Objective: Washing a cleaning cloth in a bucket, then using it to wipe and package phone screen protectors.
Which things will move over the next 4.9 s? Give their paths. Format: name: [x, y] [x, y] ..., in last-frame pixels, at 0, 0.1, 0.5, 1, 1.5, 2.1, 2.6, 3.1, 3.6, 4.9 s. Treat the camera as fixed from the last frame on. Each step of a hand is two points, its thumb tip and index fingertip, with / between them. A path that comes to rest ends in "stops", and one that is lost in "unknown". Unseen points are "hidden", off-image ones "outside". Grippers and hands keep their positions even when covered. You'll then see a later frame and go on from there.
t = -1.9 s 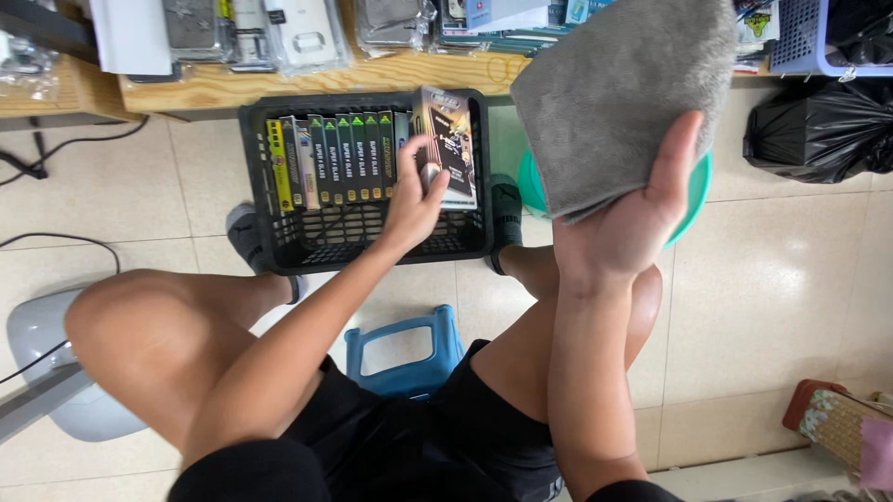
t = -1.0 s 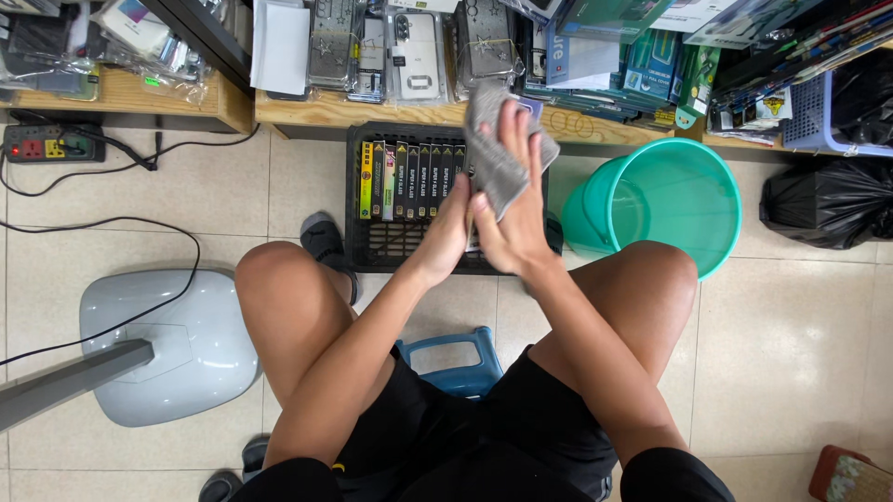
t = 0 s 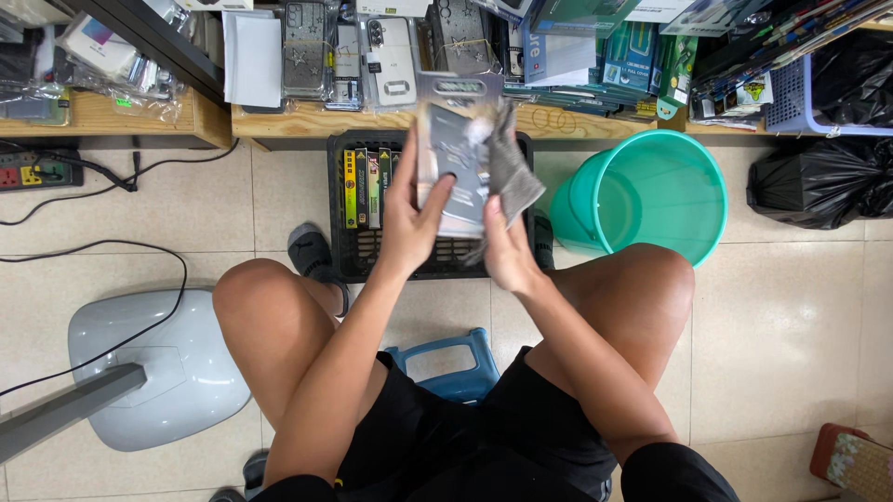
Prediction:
gray cleaning cloth: [511, 167] [535, 146] [599, 101] [498, 181] [434, 211] [551, 126] [492, 197] [522, 145] [530, 163] [432, 236]
holographic Pro-Flexi box: [458, 156] [473, 164] [526, 202] [438, 128] [414, 185] [468, 223] [416, 170] [477, 221] [466, 180] [351, 144]
left hand: [451, 180]/[416, 124] [473, 193]/[443, 132] [506, 229]/[491, 159] [415, 139]/[382, 113] [369, 138]/[393, 122] [429, 161]/[463, 136] [377, 129]/[346, 109] [496, 200]/[464, 154] [480, 195]/[470, 162] [303, 121]/[306, 135]
right hand: [474, 179]/[478, 159] [504, 164]/[517, 158] [667, 132]/[614, 89] [458, 188]/[481, 142] [436, 244]/[416, 185] [583, 128]/[553, 118] [459, 213]/[452, 194] [504, 151]/[502, 158] [532, 171]/[551, 130] [430, 251]/[432, 283]

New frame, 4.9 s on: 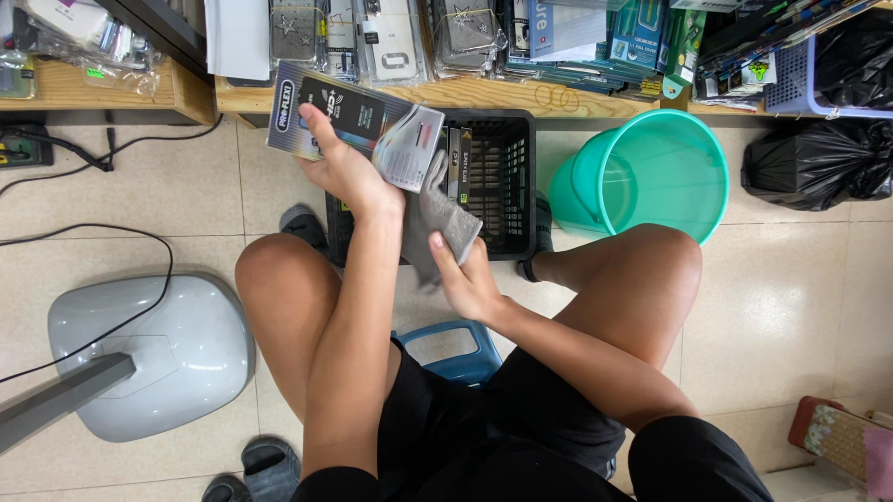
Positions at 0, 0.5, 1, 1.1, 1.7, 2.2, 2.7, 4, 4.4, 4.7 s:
gray cleaning cloth: [440, 223] [579, 174] [671, 185] [685, 187] [660, 196] [620, 196] stops
holographic Pro-Flexi box: [356, 125] [382, 118] [402, 136] [405, 136] [424, 151] [433, 159] [469, 160] [458, 160] stops
left hand: [309, 101]/[308, 115] [352, 72]/[320, 82] [375, 107]/[348, 93] [378, 107]/[352, 99] [408, 124]/[376, 104] [424, 134]/[395, 131] [486, 179]/[447, 119] [470, 192]/[467, 118] [489, 190]/[464, 156] [484, 199]/[480, 151]
right hand: [439, 240]/[441, 272] [644, 159]/[612, 147] [744, 136]/[725, 175] [770, 144]/[749, 166] [691, 177]/[701, 177] [697, 192]/[692, 186] [501, 168]/[500, 141] [508, 155]/[501, 143] [504, 140]/[493, 122] [484, 157]/[493, 129]

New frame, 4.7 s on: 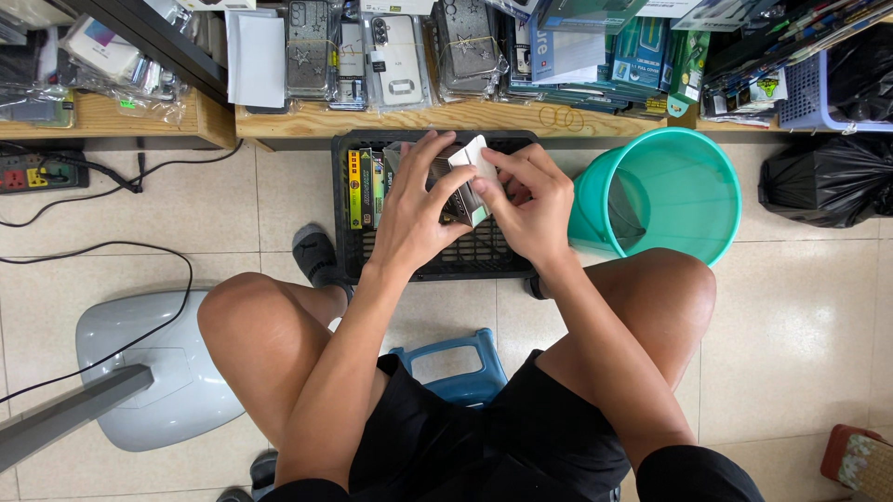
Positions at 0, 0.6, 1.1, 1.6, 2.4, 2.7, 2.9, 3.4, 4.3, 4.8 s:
holographic Pro-Flexi box: [458, 181] [446, 173] [461, 185] [445, 173] [410, 146] [403, 145] [401, 140] [412, 163] [429, 254] [406, 249]
white protector sleeve: hidden hidden hidden hidden hidden hidden [451, 178] [559, 176] [551, 172] [540, 167]
white protector sleeve: hidden hidden hidden hidden hidden hidden hidden [559, 179] [549, 175] [537, 170]
left hand: [483, 219]/[475, 173] [470, 199]/[421, 136] [482, 230]/[446, 138] [456, 208]/[447, 138] [468, 182]/[459, 154] [461, 177]/[452, 148] [453, 177]/[433, 148] [436, 177]/[377, 135] [406, 226]/[387, 229] [400, 248]/[355, 231]
right hand: [479, 179]/[487, 152] [464, 219]/[474, 161] [463, 232]/[480, 173] [470, 186]/[475, 160] [459, 187]/[463, 171] [465, 186]/[468, 183] [472, 195]/[477, 198] [650, 186]/[661, 188] [615, 124]/[601, 121] [607, 121]/[596, 117]

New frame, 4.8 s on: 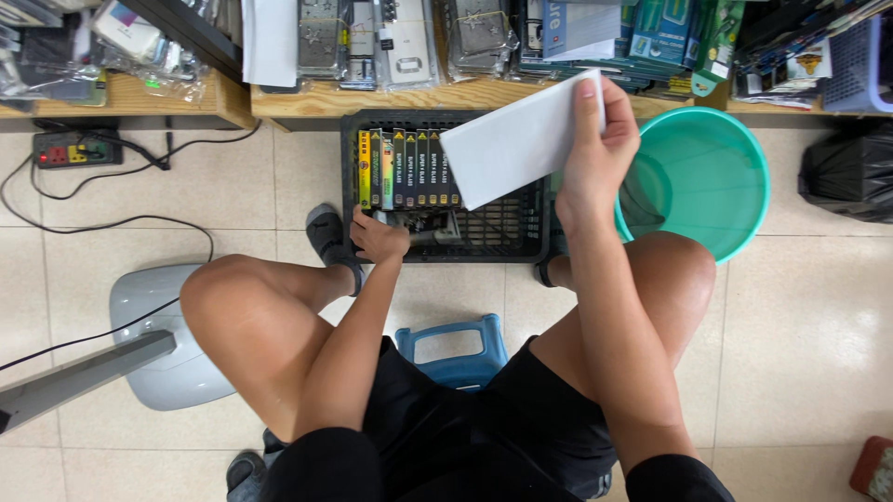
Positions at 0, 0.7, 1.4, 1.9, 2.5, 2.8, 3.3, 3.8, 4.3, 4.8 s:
white protector sleeve: [523, 139] [463, 148] [485, 128] [494, 116] [513, 130] [468, 148] [494, 109] [447, 131] [414, 137] [393, 144]
white protector sleeve: [520, 142] [431, 146] [423, 142] [431, 150] [421, 132] [431, 145] [400, 116] [405, 132] [405, 142] [387, 147]
left hand: [402, 228]/[359, 210] [445, 161]/[461, 162] [416, 145]/[434, 146] [428, 154]/[444, 151] [411, 138]/[429, 136] [446, 159]/[457, 140] [392, 131]/[406, 110] [415, 143]/[425, 112] [427, 143]/[430, 120] [407, 135]/[412, 113]
right hand: [591, 89]/[583, 86] [497, 100]/[498, 77] [478, 139]/[494, 124] [490, 134]/[491, 136] [527, 118]/[513, 131] [467, 128]/[495, 118] [503, 115]/[509, 117] [466, 136]/[462, 134] [419, 188]/[427, 158] [429, 204]/[431, 177]

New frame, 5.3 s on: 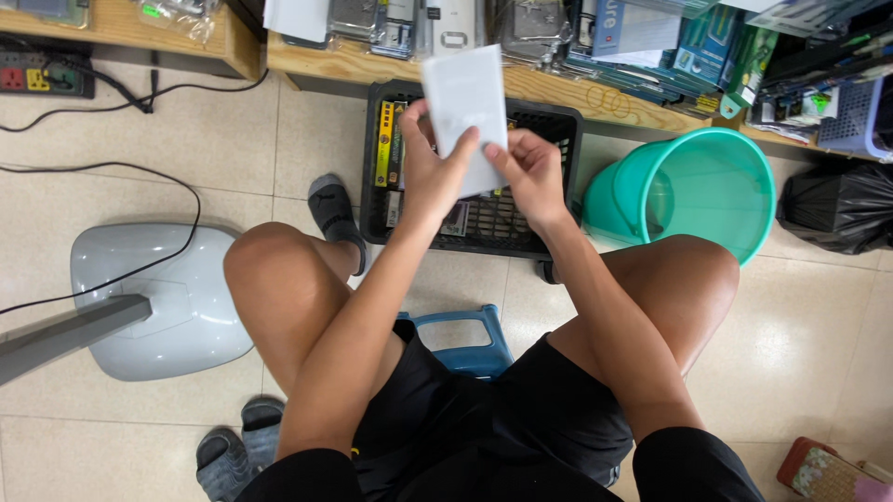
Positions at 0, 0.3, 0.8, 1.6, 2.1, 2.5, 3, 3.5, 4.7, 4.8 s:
white protector sleeve: [467, 119] hidden hidden [492, 155] [529, 178] [540, 211] [552, 231] [517, 162] [503, 124] [504, 125]
white protector sleeve: [465, 123] [448, 139] [403, 142] stops
black HD+ screen protector: hidden hidden hidden hidden [546, 106] [574, 159] [617, 149] [616, 143] [541, 162] [543, 164]
left hand: [476, 134]/[430, 107] [511, 151]/[479, 120] [504, 160]/[475, 121] [500, 102]/[514, 128] [542, 148]/[539, 166] [563, 193]/[544, 212] [582, 213]/[575, 235] [531, 126]/[546, 157] [515, 108]/[519, 150] [514, 107]/[519, 149]
right hand: [487, 149]/[489, 148] [452, 139]/[455, 145] [412, 153]/[424, 151] [494, 249]/[493, 203] [565, 184]/[568, 170] [601, 149]/[596, 150] [631, 203]/[590, 139] [674, 136]/[596, 118] [585, 143]/[521, 157] [586, 144]/[521, 158]

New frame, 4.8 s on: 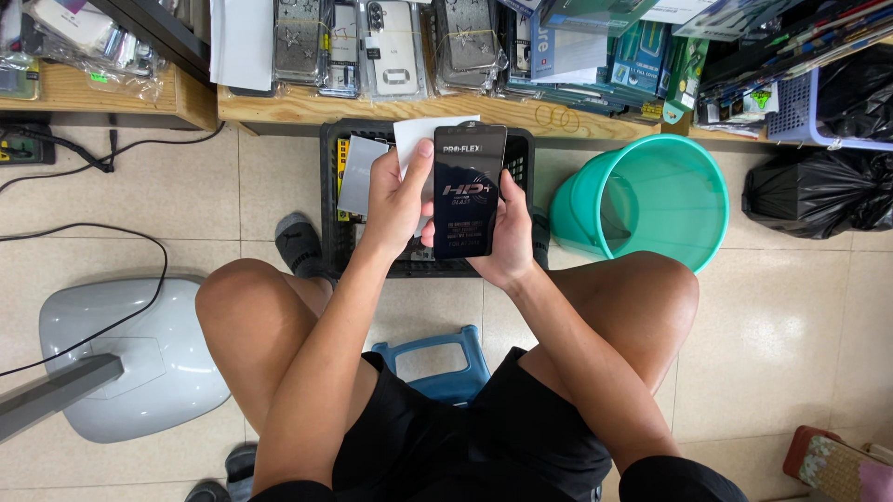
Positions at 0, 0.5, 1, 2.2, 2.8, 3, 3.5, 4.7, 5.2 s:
white protector sleeve: [421, 160] [420, 145] [422, 163] [397, 166] [398, 166] [400, 167] [412, 163] [469, 226] [472, 224]
black HD+ screen protector: [467, 192] [476, 181] [448, 162] [443, 170] [443, 169] [446, 171] [455, 173] [603, 138] [596, 140]
left hand: [428, 143]/[441, 181] [406, 130]/[440, 163] [430, 158]/[451, 151] [432, 150]/[440, 149] [430, 150]/[440, 146] [432, 151]/[442, 143] [444, 159]/[446, 161] [491, 225]/[480, 228] [492, 225]/[482, 229]
right hand: [507, 169]/[445, 189] [516, 168]/[456, 178] [438, 198]/[464, 150] [480, 190]/[478, 158] [482, 187]/[478, 158] [485, 189]/[481, 160] [448, 205]/[482, 160] [663, 148]/[573, 134] [661, 142]/[553, 143]

